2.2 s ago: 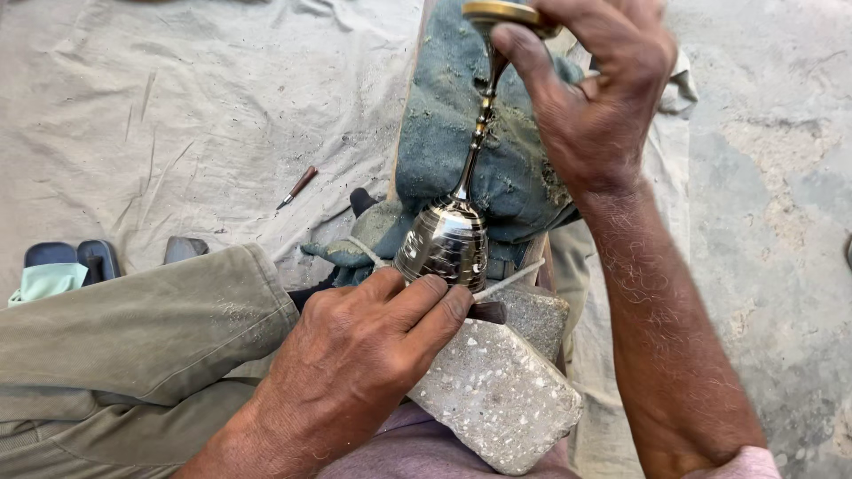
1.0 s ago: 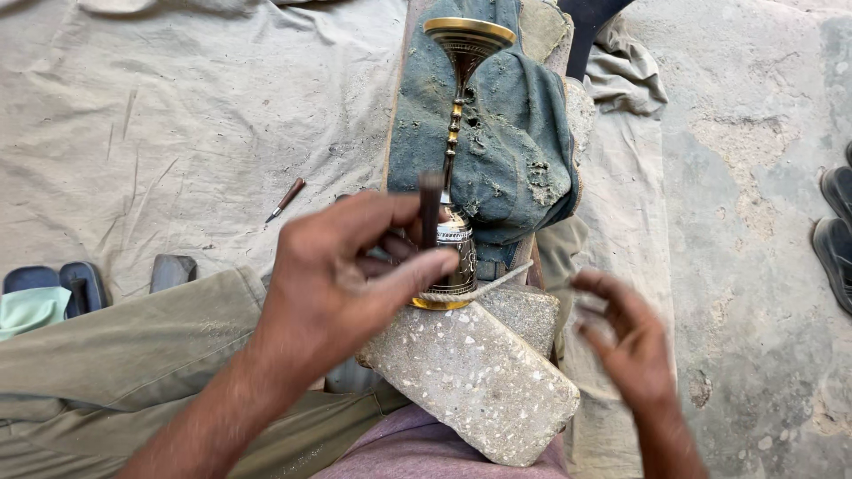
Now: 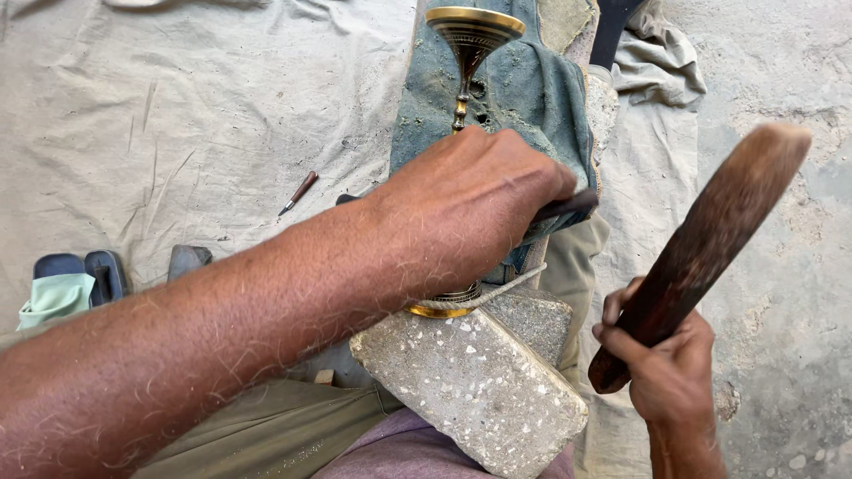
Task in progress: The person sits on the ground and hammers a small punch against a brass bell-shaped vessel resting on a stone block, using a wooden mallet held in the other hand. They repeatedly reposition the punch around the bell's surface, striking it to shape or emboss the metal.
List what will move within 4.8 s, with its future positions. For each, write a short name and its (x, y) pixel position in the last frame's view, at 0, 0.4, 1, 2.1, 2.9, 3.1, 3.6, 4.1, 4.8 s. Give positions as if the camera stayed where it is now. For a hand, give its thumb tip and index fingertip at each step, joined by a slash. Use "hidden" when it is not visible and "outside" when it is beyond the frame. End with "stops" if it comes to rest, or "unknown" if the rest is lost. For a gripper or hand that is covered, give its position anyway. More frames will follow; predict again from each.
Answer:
dark metal punch: (556, 209) (557, 269) (525, 212) (470, 204) (561, 260) (557, 288) (542, 275) (499, 221) (413, 224)
wooden stick mallet: (699, 255) (686, 334) (697, 218) (808, 87) (654, 302) (656, 329) (632, 320) (747, 188) (675, 60)
left hand: (529, 202)/(562, 196) (547, 251)/(534, 263) (506, 240)/(544, 190) (488, 240)/(474, 193) (548, 251)/(548, 257) (537, 270)/(530, 280) (501, 276)/(539, 265) (491, 258)/(506, 207) (446, 247)/(415, 221)
right hand: (601, 332)/(620, 302) (575, 362)/(593, 347) (636, 301)/(650, 268) (709, 196)/(753, 113) (604, 340)/(617, 329) (591, 360)/(605, 352) (593, 358)/(610, 344) (668, 277)/(725, 188) (617, 193)/(613, 112)

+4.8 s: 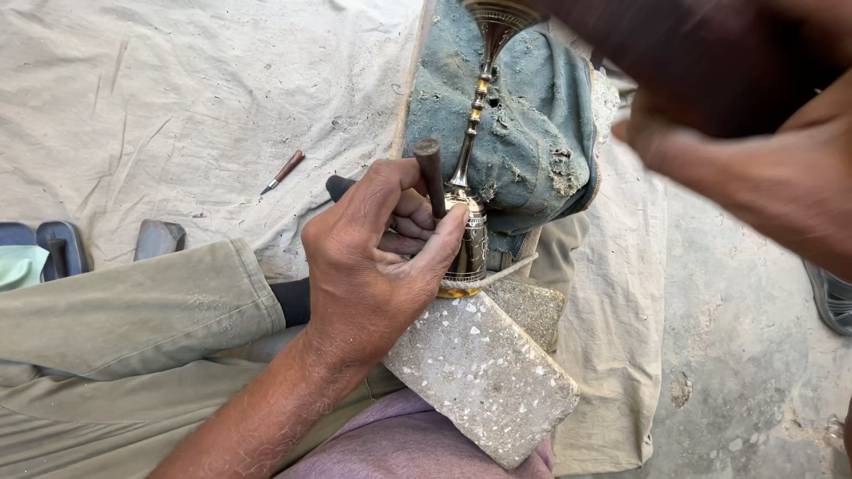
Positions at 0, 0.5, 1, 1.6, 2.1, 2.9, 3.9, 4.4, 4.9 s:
dark metal punch: (434, 186) (420, 198) (480, 179) (545, 188) (555, 234) (532, 164) (461, 161) (520, 168) (552, 205)
wooden stick mallet: (692, 47) (508, 67) (798, 100) (700, 190) (636, 291) (723, 338) (601, 88) (796, 263) (718, 279)
left hand: (465, 212)/(437, 184) (459, 219)/(423, 212) (496, 216)/(481, 176) (525, 229)/(548, 171) (524, 251)/(558, 220) (543, 205)/(580, 147) (476, 199)/(454, 171) (515, 210)/(542, 146) (523, 239)/(590, 182)
right hand: (625, 172)/(628, 94) (628, 145)/(589, 42) (677, 178)/(713, 105) (628, 278)/(642, 246) (605, 347)/(617, 324) (628, 332)/(646, 331) (691, 114)/(646, 44) (775, 257)/(836, 151) (634, 324)/(680, 279)

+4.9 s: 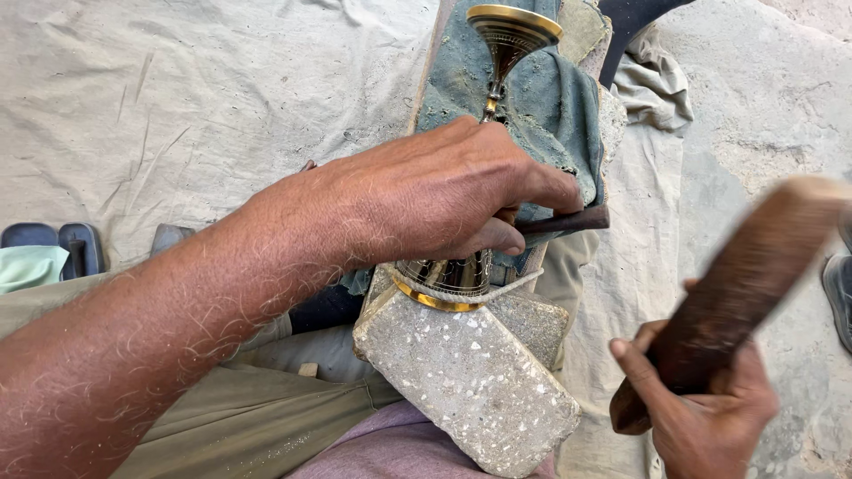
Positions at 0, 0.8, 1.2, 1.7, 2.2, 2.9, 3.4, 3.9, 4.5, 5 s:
dark metal punch: (551, 224) (509, 184) (477, 173) (554, 249) (553, 276) (481, 104) (541, 234) (532, 228) (480, 237) (510, 221)
wooden stick mallet: (726, 303) (703, 110) (750, 80) (746, 276) (680, 348) (649, 340) (740, 267) (732, 215) (648, 197) (684, 177)
left hand: (521, 257)/(590, 202) (494, 226)/(505, 175) (482, 221)/(477, 168) (513, 272)/(570, 233) (515, 285)/(572, 273) (490, 176)/(495, 106) (527, 266)/(568, 212) (510, 262)/(532, 215) (494, 263)/(481, 212) (509, 263)/(510, 206)
right hand: (637, 347)/(687, 302) (684, 242)/(699, 198) (683, 204)/(699, 141) (647, 322)/(681, 287) (600, 362)/(622, 347) (608, 345)/(622, 323) (641, 347)/(684, 281) (656, 311)/(682, 266) (701, 256)/(710, 178) (660, 283)/(677, 229)

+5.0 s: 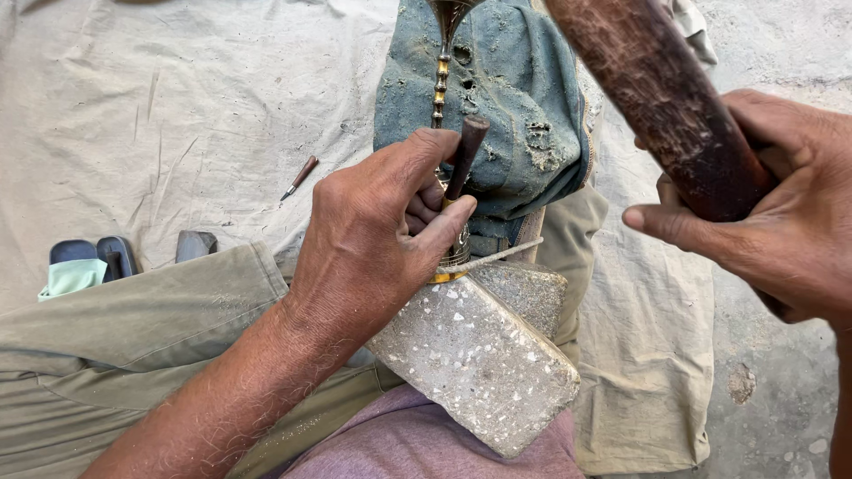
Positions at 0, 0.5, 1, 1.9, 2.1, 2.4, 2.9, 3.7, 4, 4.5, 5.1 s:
dark metal punch: (462, 165) (516, 203) (527, 254) (491, 186) (502, 203) (461, 195) (423, 214) (457, 201) (492, 196) (532, 221) (512, 203)
wooden stick mallet: (666, 100) (681, 215) (678, 302) (682, 193) (617, 193) (669, 121) (655, 92) (715, 110) (635, 184) (627, 254) (715, 306)
left hand: (469, 210)/(458, 149) (488, 223)/(517, 184) (477, 247)/(555, 241) (480, 229)/(492, 162) (469, 242)/(495, 191) (466, 226)/(460, 172) (447, 237)/(417, 218) (469, 228)/(453, 181) (477, 239)/(484, 186) (492, 243)/(519, 213) (516, 234)/(541, 177)
right hand: (650, 221)/(665, 160) (630, 302)/(647, 263) (578, 309)/(599, 302) (613, 272)/(643, 210) (634, 265)/(665, 205) (656, 237)/(673, 157) (680, 223)/(682, 136) (665, 214)/(683, 101) (664, 258)/(671, 169) (606, 322)/(642, 266) (613, 327)/(651, 292)

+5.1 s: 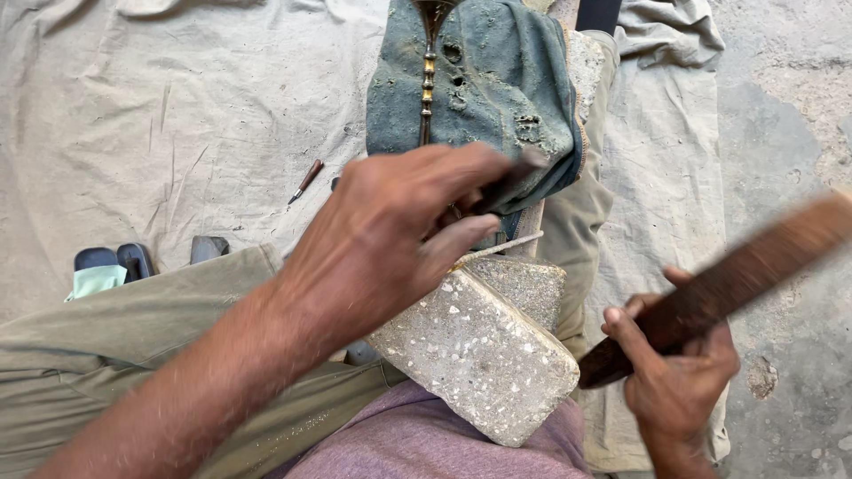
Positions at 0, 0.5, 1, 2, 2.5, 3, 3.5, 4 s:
dark metal punch: (498, 186) (464, 190) (452, 191) (452, 176) (506, 221) (488, 223) (441, 184) (392, 190)
wooden stick mallet: (719, 290) (711, 144) (765, 118) (636, 264) (658, 248) (726, 267) (621, 147) (572, 102)
left hand: (504, 218)/(525, 160) (470, 230)/(463, 170) (464, 224)/(449, 181) (446, 225)/(444, 161) (462, 234)/(518, 212) (469, 252)/(518, 205) (441, 222)/(435, 164) (416, 220)/(385, 186)
right hand: (615, 314)/(654, 278) (673, 247)/(711, 164) (672, 239)/(715, 176) (613, 289)/(627, 242) (600, 301)/(619, 281) (612, 287)/(638, 256) (676, 202)/(684, 150) (659, 137)/(656, 98)

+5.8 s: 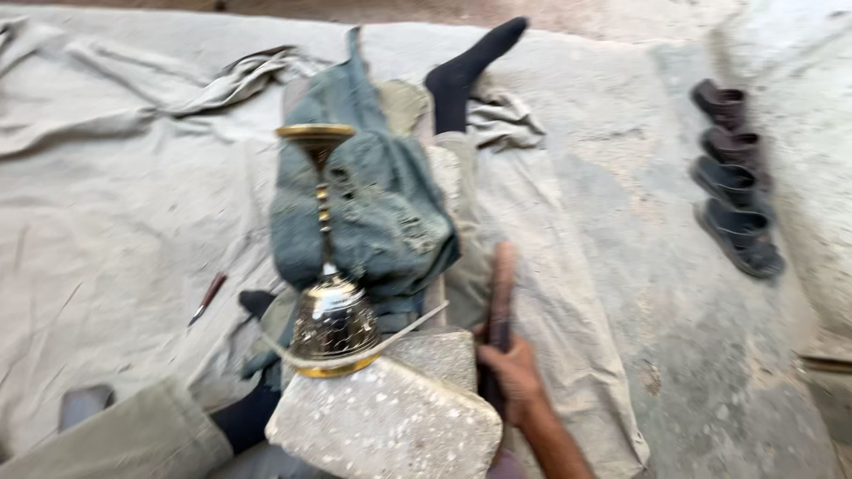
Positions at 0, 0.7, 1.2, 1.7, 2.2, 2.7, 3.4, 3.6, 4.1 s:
dark metal punch: hidden hidden hidden (299, 292) (386, 298) (404, 319) (415, 368) (407, 355) (365, 299)
wooden stick mallet: (498, 326) (485, 332) (488, 316) (488, 306) (546, 297) (576, 336) (585, 395) (592, 392) (535, 248)
right hand: (475, 347)/(480, 334) (464, 342)/(465, 330) (470, 340)/(471, 337) (470, 334)/(467, 333) (511, 349)/(517, 304) (493, 366)/(507, 346) (493, 357)/(514, 343) (495, 354)/(517, 349) (518, 313)/(525, 286)

